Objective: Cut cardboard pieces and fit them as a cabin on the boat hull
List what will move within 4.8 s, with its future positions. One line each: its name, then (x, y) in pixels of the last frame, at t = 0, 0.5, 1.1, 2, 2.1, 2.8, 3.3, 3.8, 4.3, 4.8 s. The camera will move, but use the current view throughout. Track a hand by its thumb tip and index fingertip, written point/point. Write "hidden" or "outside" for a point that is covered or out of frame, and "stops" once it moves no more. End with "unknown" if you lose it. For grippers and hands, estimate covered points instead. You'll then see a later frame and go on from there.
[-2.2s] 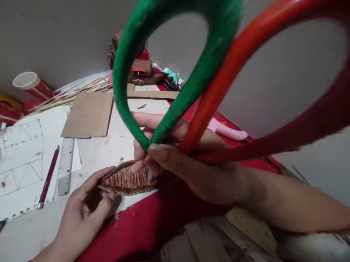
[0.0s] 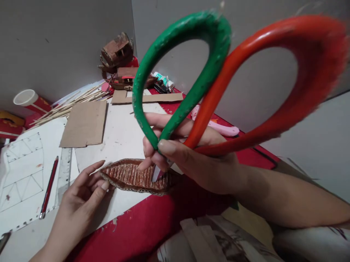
scissors with green and orange handles: (178, 135) (178, 139) (168, 149) (182, 132) (178, 134) (177, 135) (177, 137) (169, 141) (182, 131) (187, 120)
brown cardboard boat hull: (139, 177) (143, 173) (150, 183) (143, 170) (143, 170) (145, 166) (145, 164) (155, 174) (144, 160) (145, 160)
left hand: (110, 181)/(104, 164) (122, 164)/(114, 147) (120, 175)/(114, 167) (140, 200)/(150, 192) (138, 198)/(148, 192) (139, 193)/(148, 188) (139, 192)/(148, 186) (140, 193)/(151, 185) (137, 186)/(145, 181) (137, 184)/(145, 178)
right hand: (155, 143)/(132, 117) (153, 160)/(127, 140) (148, 167)/(118, 145) (156, 140)/(134, 119) (156, 144)/(134, 122) (153, 148)/(132, 128) (155, 151)/(136, 136) (152, 157)/(142, 165) (160, 147)/(136, 124) (161, 128)/(144, 100)

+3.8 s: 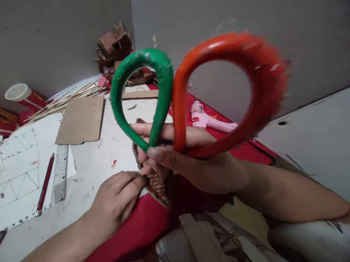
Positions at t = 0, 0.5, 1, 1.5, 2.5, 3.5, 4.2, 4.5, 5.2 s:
scissors with green and orange handles: (167, 137) (179, 126) (182, 115) (198, 99) hidden (162, 80) (146, 99) (142, 102) (148, 103)
brown cardboard boat hull: (153, 171) (142, 156) (143, 157) (139, 157) (139, 157) (131, 149) (111, 173) (111, 177) (109, 170)
left hand: (138, 190)/(149, 182) (134, 184)/(143, 178) (135, 182)/(142, 175) (139, 191)/(143, 186) (161, 189)/(166, 184) (112, 124)/(113, 122) (65, 187)/(67, 176) (63, 188)/(68, 178) (49, 192)/(58, 183)
right hand: (149, 154)/(139, 161) (157, 142)/(132, 118) (159, 122)/(141, 92) (199, 97)/(178, 72) unknown

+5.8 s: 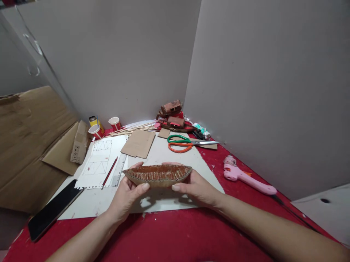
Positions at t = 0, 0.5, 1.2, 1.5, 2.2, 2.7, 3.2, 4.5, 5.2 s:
scissors with green and orange handles: (189, 143) (189, 143) (189, 143) (189, 143) (189, 143) (189, 143) (189, 143) (184, 143) (189, 131)
brown cardboard boat hull: (157, 175) (161, 174) (162, 177) (165, 181) (161, 179) stops
rectangular cardboard sheet: (138, 143) (138, 143) (138, 143) (138, 143) (138, 143) (140, 142) (147, 130) (127, 148) (118, 156)
left hand: (148, 183)/(140, 162) (147, 183)/(144, 171) (112, 157)/(111, 173) (79, 148)/(76, 143) (113, 145)/(108, 143) (137, 145)/(131, 145) (141, 135)/(138, 132) (132, 160)/(126, 149) (116, 164)/(119, 159)
right hand: (172, 189)/(162, 165) (172, 181)/(164, 162) (169, 186)/(165, 167) (178, 200)/(165, 165) (174, 177)/(168, 160) (174, 175)/(168, 160) (180, 155)/(174, 148) (173, 142)/(172, 140) (182, 136)/(182, 134)

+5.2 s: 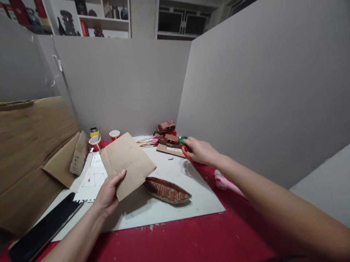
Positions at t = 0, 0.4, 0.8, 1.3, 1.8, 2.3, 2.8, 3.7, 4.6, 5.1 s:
scissors with green and orange handles: (186, 147) (175, 189) (184, 192) (177, 176) (190, 199) (213, 154) (224, 150) (203, 150) (208, 152) (206, 152)
rectangular cardboard sheet: (127, 164) (145, 162) (163, 163) (165, 142) (179, 154) (146, 133) (153, 139) (181, 150) hidden hidden
left hand: (127, 172)/(128, 168) (139, 174)/(140, 167) (156, 170)/(156, 165) (158, 151)/(154, 145) (175, 160)/(162, 154) (141, 143)/(138, 136) (143, 146)/(142, 143) (153, 143)/(154, 141) unknown
right hand: (183, 149)/(182, 148) (179, 205)/(175, 193) (193, 210)/(188, 198) (201, 171)/(180, 177) (197, 198)/(188, 209) (216, 156)/(211, 156) (224, 147)/(218, 150) (200, 152)/(201, 152) (205, 147)/(203, 152) (204, 148)/(204, 153)

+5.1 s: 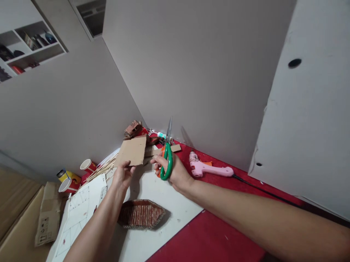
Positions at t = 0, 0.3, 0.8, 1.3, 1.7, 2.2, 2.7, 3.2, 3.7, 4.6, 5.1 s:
scissors with green and orange handles: (167, 149) (165, 151) (164, 154) (163, 156) (167, 146) (160, 153) (158, 169) (143, 200) (139, 207) stops
rectangular cardboard sheet: hidden hidden (133, 154) (135, 155) (128, 160) (121, 177) (105, 175) (54, 181) (72, 179) (78, 179) (82, 180)
right hand: (153, 155)/(159, 156) (151, 158)/(157, 159) (150, 160)/(155, 162) (150, 161)/(155, 164) (151, 152)/(160, 153) (146, 168)/(152, 162) (141, 184)/(149, 178) (138, 223)/(139, 206) (134, 230)/(138, 214) (135, 226)/(149, 218) (135, 226)/(150, 221)

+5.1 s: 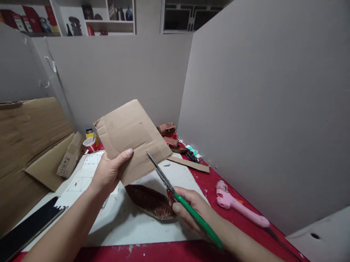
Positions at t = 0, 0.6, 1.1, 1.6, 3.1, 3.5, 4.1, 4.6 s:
scissors with green and orange handles: (175, 194) (180, 196) (180, 198) (180, 199) (186, 205) (188, 205) (186, 206) (190, 212)
rectangular cardboard sheet: (132, 141) (138, 140) (141, 150) (142, 153) (155, 170) (156, 171) (156, 180) (153, 178)
left hand: (134, 151)/(127, 138) (139, 154)/(129, 137) (139, 154)/(129, 137) (142, 156)/(133, 139) (143, 161)/(138, 144) (144, 161)/(138, 143) (151, 164)/(144, 148) (145, 158)/(141, 144)
right hand: (170, 204)/(175, 209) (173, 205)/(180, 213) (174, 206)/(180, 212) (172, 206)/(178, 212) (171, 215)/(172, 219) (167, 216)/(173, 226) (163, 216)/(183, 233) (180, 217)/(194, 253)

